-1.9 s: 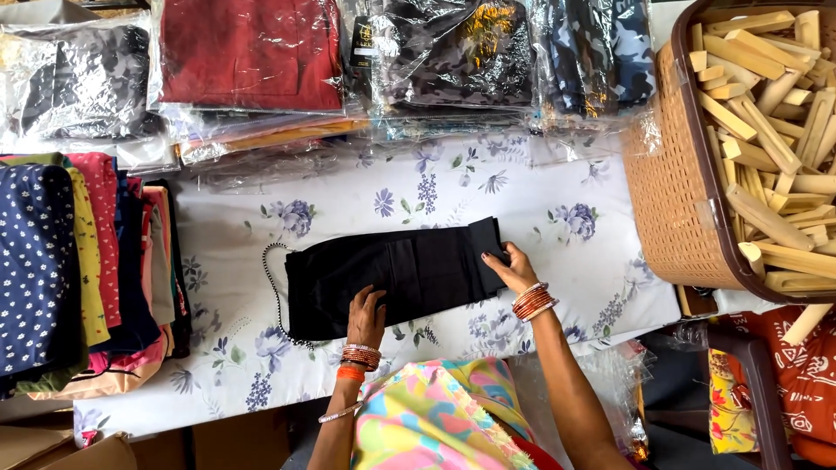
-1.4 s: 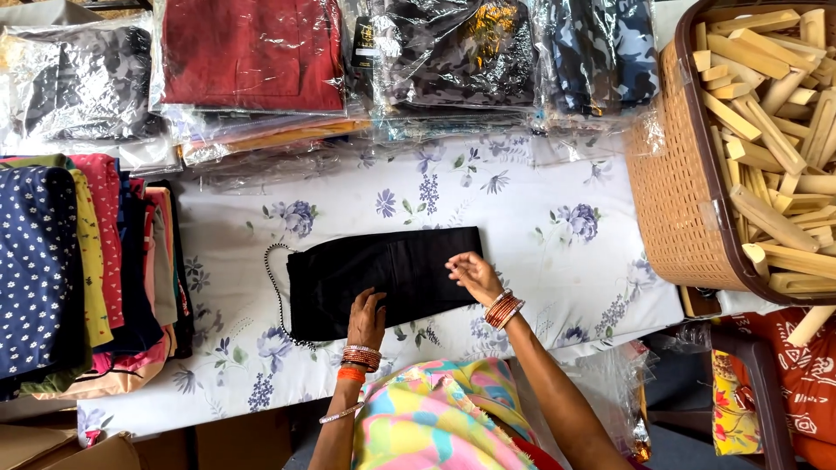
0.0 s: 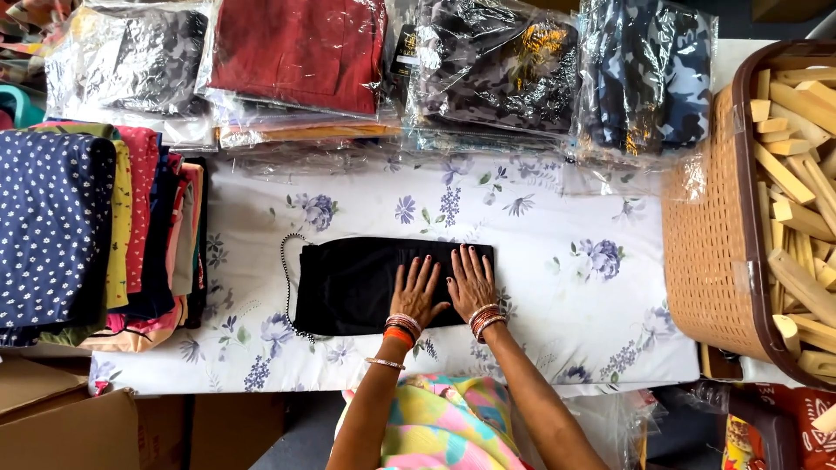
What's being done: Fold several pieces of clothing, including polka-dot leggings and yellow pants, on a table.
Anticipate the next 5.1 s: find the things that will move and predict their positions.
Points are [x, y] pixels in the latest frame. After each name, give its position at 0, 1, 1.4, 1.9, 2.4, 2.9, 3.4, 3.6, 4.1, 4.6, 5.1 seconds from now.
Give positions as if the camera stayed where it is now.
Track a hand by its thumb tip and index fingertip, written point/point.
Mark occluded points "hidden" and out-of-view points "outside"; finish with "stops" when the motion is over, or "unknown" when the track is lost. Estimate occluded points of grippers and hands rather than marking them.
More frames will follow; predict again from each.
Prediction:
black drawstring pants: [392, 283] [387, 284] [423, 285] [400, 282] [391, 288] [397, 294] [360, 296] [373, 293] [388, 298] [384, 300] [385, 305]
left hand: [452, 304]/[437, 262] [444, 321]/[440, 285] [491, 324]/[482, 287] [435, 315]/[434, 304] [416, 315]/[417, 322] [389, 326]/[395, 324] [392, 307]/[382, 279] [397, 308]/[379, 272] [391, 293]/[375, 267] [360, 280]/[341, 268] [349, 269]/[349, 281]
right hand: [450, 278]/[455, 248] [479, 283]/[487, 276] [505, 279]/[513, 273] [394, 278]/[404, 262] [448, 266]/[457, 250] [473, 277]/[482, 268] [425, 285]/[438, 258] [408, 294]/[421, 261] [413, 324]/[421, 288] [436, 326]/[435, 295] [429, 301]/[439, 267]

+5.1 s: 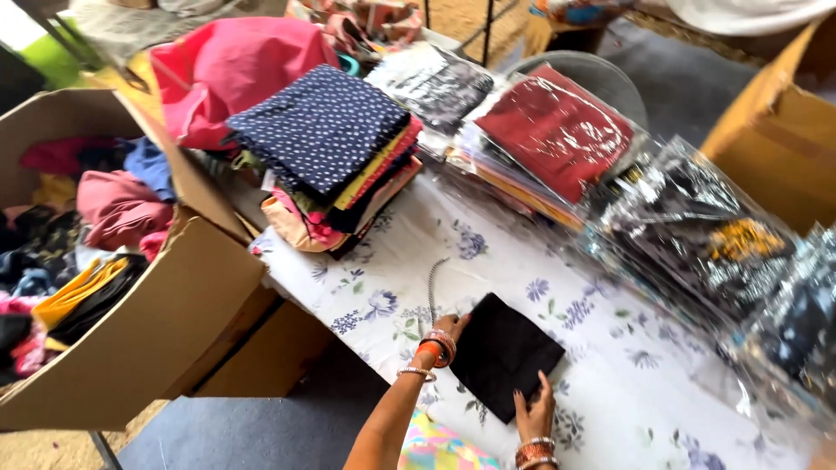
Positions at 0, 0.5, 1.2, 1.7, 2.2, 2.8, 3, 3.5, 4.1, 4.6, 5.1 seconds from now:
black drawstring pants: [506, 355] [520, 356] [338, 108] [343, 133] [319, 130] stops
left hand: [469, 314]/[458, 323] [485, 338]/[478, 328] [314, 159]/[305, 137] [287, 242]/[297, 228] [225, 238]/[233, 228] [233, 205]/[214, 173] [284, 164]/[272, 109] [334, 144]/[338, 122] [334, 152]/[333, 125] [346, 168]/[345, 139] [332, 154]/[338, 143]
right hand: [516, 389]/[543, 369] [553, 380]/[556, 353] [390, 94]/[373, 63] [394, 117]/[386, 96] [473, 191]/[471, 184] [433, 156]/[436, 159] [394, 132]/[388, 139] [359, 144]/[391, 141] [349, 149]/[382, 143] [381, 153]/[423, 151] [349, 141]/[350, 111]

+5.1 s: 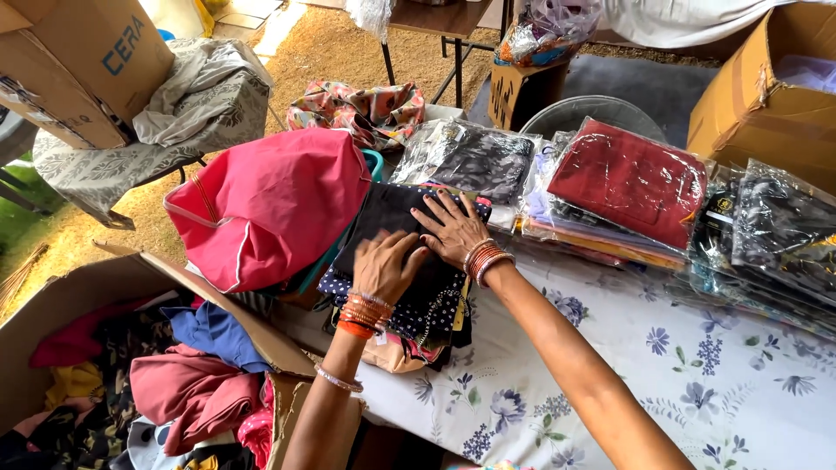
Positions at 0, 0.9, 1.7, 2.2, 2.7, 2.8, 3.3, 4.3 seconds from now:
left hand: [431, 261]/[421, 243] [420, 274]/[413, 242] [427, 278]/[412, 240] [437, 293]/[428, 250] [459, 276]/[447, 238] [467, 279]/[453, 244] [454, 312]/[431, 280] [168, 462]/[146, 465]
right hand: [423, 235]/[415, 203] [426, 239]/[418, 211] [422, 266]/[414, 229] [465, 340]/[442, 307] outside outside outside [607, 392]/[604, 395]

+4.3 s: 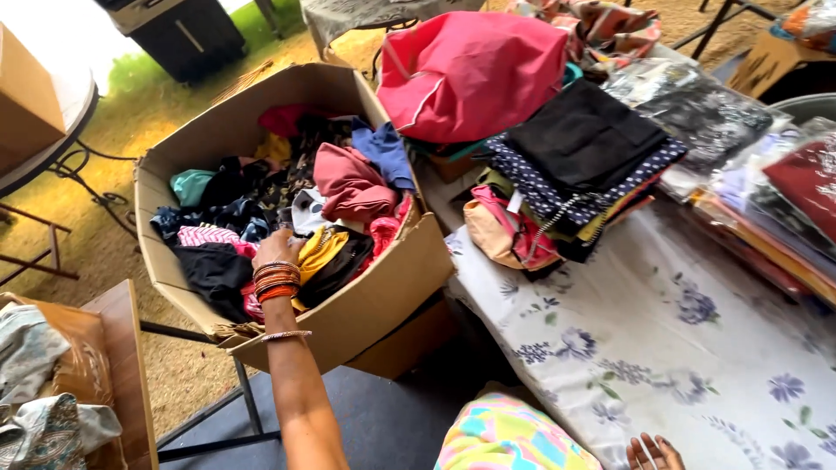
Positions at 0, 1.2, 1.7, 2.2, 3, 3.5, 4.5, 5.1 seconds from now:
yellow drawstring pants: [317, 252] hidden [657, 394] outside outside outside [799, 464] [774, 467]
right hand: [664, 437]/[659, 438] [619, 456]/[617, 451] outside unknown

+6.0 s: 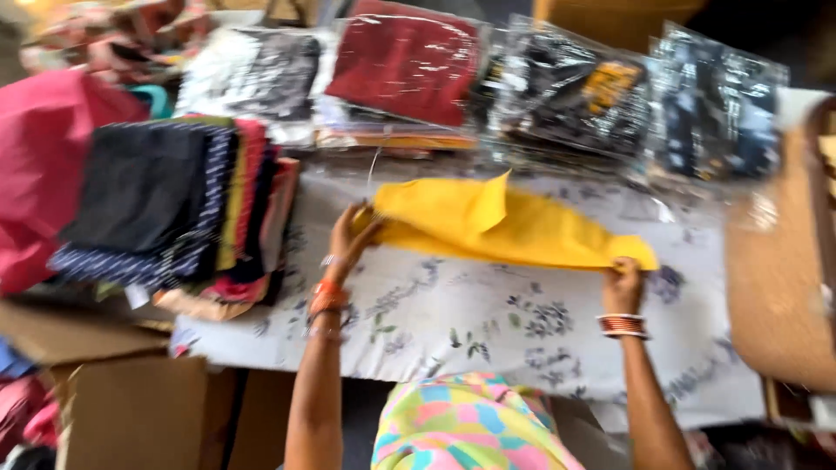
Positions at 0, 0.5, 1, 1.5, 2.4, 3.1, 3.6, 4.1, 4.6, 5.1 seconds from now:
yellow drawstring pants: [494, 225] [490, 281] [486, 285] [468, 280] [474, 286] [476, 287] [477, 289] [471, 291] stops
left hand: [380, 222]/[373, 208] [379, 311]/[375, 292] [437, 332]/[442, 321] [436, 318]/[431, 293] [440, 308]/[460, 290] [432, 347]/[447, 330] [450, 256]/[464, 228] [430, 263]/[432, 252] [440, 285]/[442, 280] [418, 264]/[418, 251]
right hand: [607, 264]/[617, 262] [596, 314]/[603, 308] [497, 252]/[487, 241] [548, 283]/[571, 264] [625, 298]/[643, 300] [598, 307]/[624, 284] [541, 298]/[556, 270] [592, 292]/[619, 271] stops

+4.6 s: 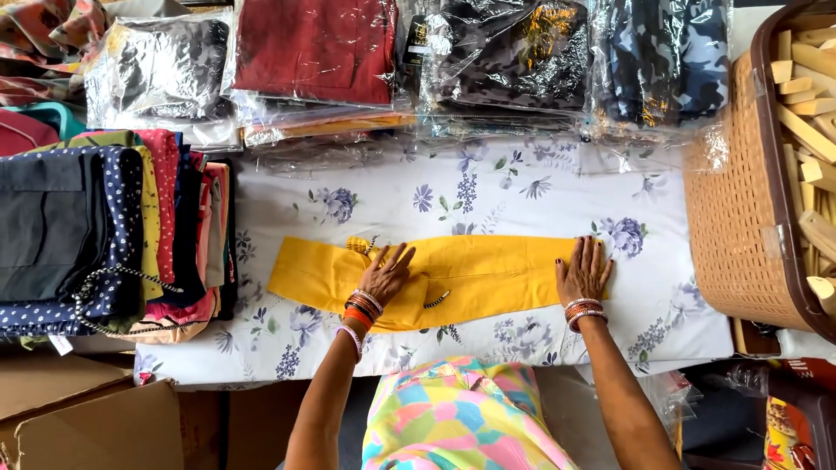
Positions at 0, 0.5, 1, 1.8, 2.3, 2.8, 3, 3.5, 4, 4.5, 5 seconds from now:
left hand: [400, 277]/[402, 271] [380, 256]/[378, 242] [366, 261]/[361, 253] [445, 275]/[437, 247] [443, 287]/[422, 246] [428, 313]/[411, 281] [416, 318]/[403, 286] [417, 321]/[405, 286] [409, 315]/[399, 297] [323, 290]/[293, 294] [308, 287]/[276, 295]
right hand: [559, 261]/[582, 235] [558, 261]/[581, 236] [557, 263]/[580, 237] [474, 284]/[484, 253] [566, 254]/[590, 228] [440, 303]/[448, 269] [491, 286]/[508, 254] [464, 276]/[477, 244] [463, 237]/[473, 207] [574, 273]/[602, 249] [575, 267]/[602, 246]

